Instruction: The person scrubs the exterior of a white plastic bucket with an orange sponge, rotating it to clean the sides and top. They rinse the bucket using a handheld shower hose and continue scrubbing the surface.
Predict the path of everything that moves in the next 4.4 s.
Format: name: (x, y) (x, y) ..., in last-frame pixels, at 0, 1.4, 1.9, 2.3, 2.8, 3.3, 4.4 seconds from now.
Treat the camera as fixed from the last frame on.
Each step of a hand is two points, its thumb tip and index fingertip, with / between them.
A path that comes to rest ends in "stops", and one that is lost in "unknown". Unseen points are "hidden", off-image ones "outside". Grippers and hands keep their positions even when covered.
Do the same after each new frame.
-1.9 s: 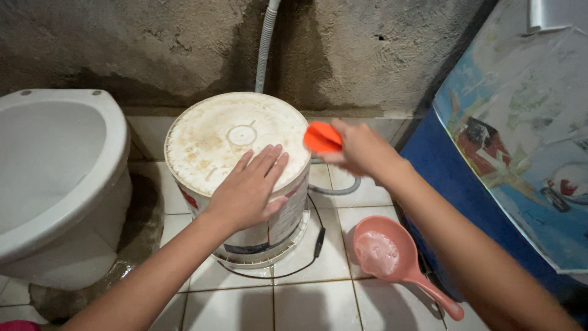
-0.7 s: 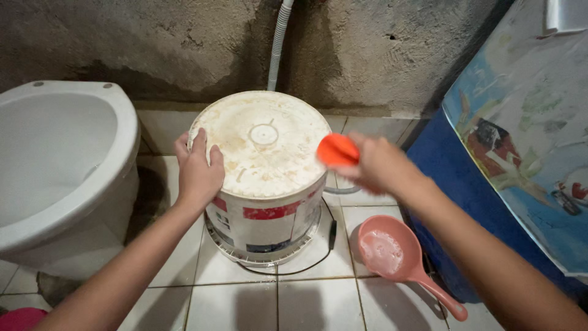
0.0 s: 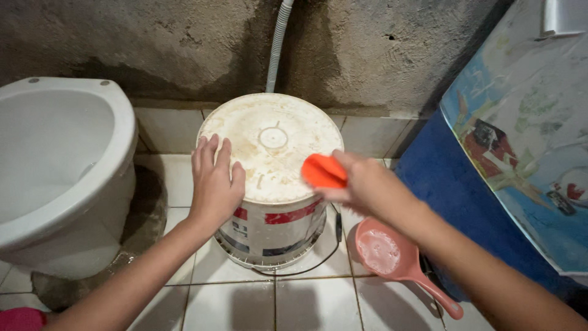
orange scrub brush: (333, 175) (291, 137) (289, 142) stops
gray corrugated hose: (274, 60) (274, 60) (271, 71) (285, 31) (292, 63) (381, 22) (247, 64)
left hand: (238, 166)/(226, 142) (264, 139)/(276, 130) (300, 16)/outside (292, 37)/(284, 24) (311, 58)/(319, 67) (370, 86)/(356, 83) (193, 48)/(193, 45)
right hand: (313, 195)/(332, 158) (283, 154)/(284, 123) outside outside (324, 43)/(328, 34) (415, 29)/(406, 50) (349, 100)/(356, 98)

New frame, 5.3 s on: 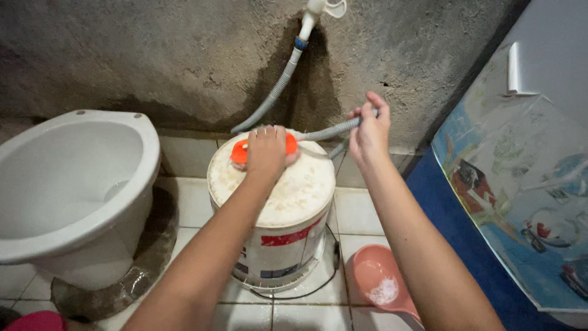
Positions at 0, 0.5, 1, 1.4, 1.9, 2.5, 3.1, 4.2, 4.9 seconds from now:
orange scrub brush: (265, 150) (268, 166) (274, 166) (255, 141) (276, 164) (330, 168) (254, 140) (296, 185) (296, 185)
gray corrugated hose: (335, 131) (339, 139) (345, 132) (345, 136) (334, 127) (369, 144) (331, 139) (313, 135) (281, 121)
left hand: (297, 154)/(279, 137) (294, 185)/(283, 159) (306, 187)/(306, 175) (286, 168)/(272, 148) (275, 195)/(273, 170) (333, 203)/(325, 182) (263, 160)/(243, 146) (247, 172)/(242, 142) (272, 130)/(276, 134)
right hand: (366, 103)/(369, 94) (376, 113)/(371, 107) (390, 115)/(391, 111) (389, 120)/(387, 115) (379, 111)/(379, 107) (412, 112)/(411, 110) (362, 116)/(370, 114) (345, 113)/(347, 112) (287, 133)/(302, 115)

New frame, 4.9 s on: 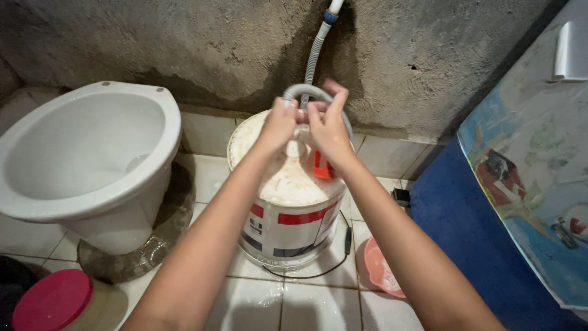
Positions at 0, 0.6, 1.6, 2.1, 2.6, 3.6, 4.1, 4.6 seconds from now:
orange scrub brush: (322, 162) (322, 162) (284, 127) (250, 113) (230, 135) (313, 127) (328, 125) (338, 142)
gray corrugated hose: (308, 90) (284, 89) (243, 94) (199, 118) (195, 124) (247, 110) (248, 111) (240, 112)
left hand: (295, 102)/(299, 107) (277, 101)/(285, 106) (260, 107)/(255, 97) (212, 115)/(202, 114) (203, 116)/(192, 121) (275, 121)/(272, 117) (279, 122)/(275, 118) (271, 117)/(267, 117)
right hand: (310, 106)/(327, 88) (281, 148)/(286, 139) (277, 142)/(298, 117) (250, 136)/(264, 109) (239, 158)/(247, 131) (304, 140)/(320, 108) (314, 134)/(333, 109) (328, 156)/(343, 122)

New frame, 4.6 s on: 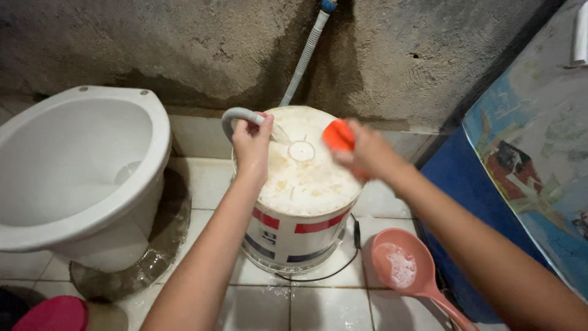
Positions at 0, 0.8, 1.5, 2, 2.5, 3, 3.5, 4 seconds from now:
white plastic bucket: (298, 190) (298, 190) (298, 190) (298, 190) (298, 190) (298, 190) (298, 190) (287, 196)
orange scrub brush: (344, 142) (352, 144) (342, 142) (331, 142) (331, 142) (331, 142) (351, 132) (374, 194)
gray corrugated hose: (235, 113) (257, 115) (300, 75) (303, 62) stops
left hand: (269, 118)/(265, 118) (301, 133)/(280, 125) (229, 121)/(225, 127) (292, 138)/(276, 119) (294, 136)/(279, 116) (296, 141)/(292, 121) (265, 140)/(248, 122) (246, 147)/(233, 127)
right hand: (332, 156)/(346, 118) (334, 148)/(353, 123) (327, 151)/(342, 133) (311, 124)/(323, 97) outside outside (362, 154)/(369, 138) (381, 194)/(369, 197)

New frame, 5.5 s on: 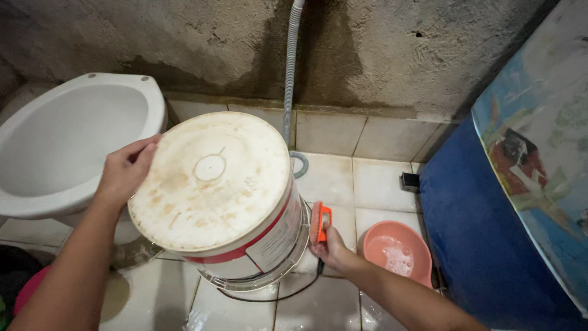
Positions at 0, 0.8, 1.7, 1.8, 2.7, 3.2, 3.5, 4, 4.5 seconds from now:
white plastic bucket: (225, 200) (269, 189) (275, 193) (278, 196) (282, 195) (280, 197) (275, 194) stops
orange scrub brush: (320, 223) (369, 135) (331, 141) (327, 141) (227, 180) (223, 192) (271, 146) (216, 181) (226, 175)
left hand: (153, 148)/(158, 140) (183, 198)/(183, 191) (210, 178)/(203, 163) (214, 186)/(205, 172) (190, 187)/(197, 177) (187, 188)/(196, 178) (180, 186)/(191, 175) (186, 180)/(196, 169) (187, 191)/(196, 166)
right hand: (325, 223)/(316, 232) (372, 137)/(374, 142) (319, 162)/(345, 144) (318, 164)/(340, 141) (228, 198)/(234, 164) (225, 213)/(232, 179) (261, 168)/(276, 140) (215, 207)/(217, 170) (220, 196)/(228, 159)

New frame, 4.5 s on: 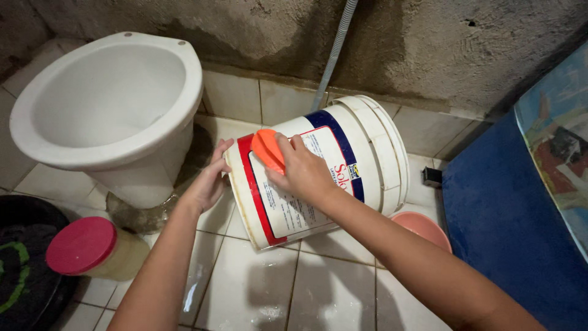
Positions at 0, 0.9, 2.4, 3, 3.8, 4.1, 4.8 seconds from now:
white plastic bucket: (315, 173) (322, 171) (326, 171) (329, 169) (333, 171) (337, 173) (339, 168)
orange scrub brush: (270, 153) (246, 171) (251, 165) (237, 146) (243, 175) (257, 134) (258, 154)
left hand: (229, 166)/(233, 140) (226, 150)/(237, 143) (230, 162)/(231, 149) (229, 160)/(236, 147) (271, 186)/(266, 167) (288, 197)/(259, 169) (288, 192)/(260, 167)
right hand: (271, 173)/(280, 135) (256, 199)/(246, 155) (247, 190)/(239, 154) (228, 163)/(236, 124) (248, 197)/(246, 160) (251, 153)/(262, 123) (266, 176)/(264, 139)

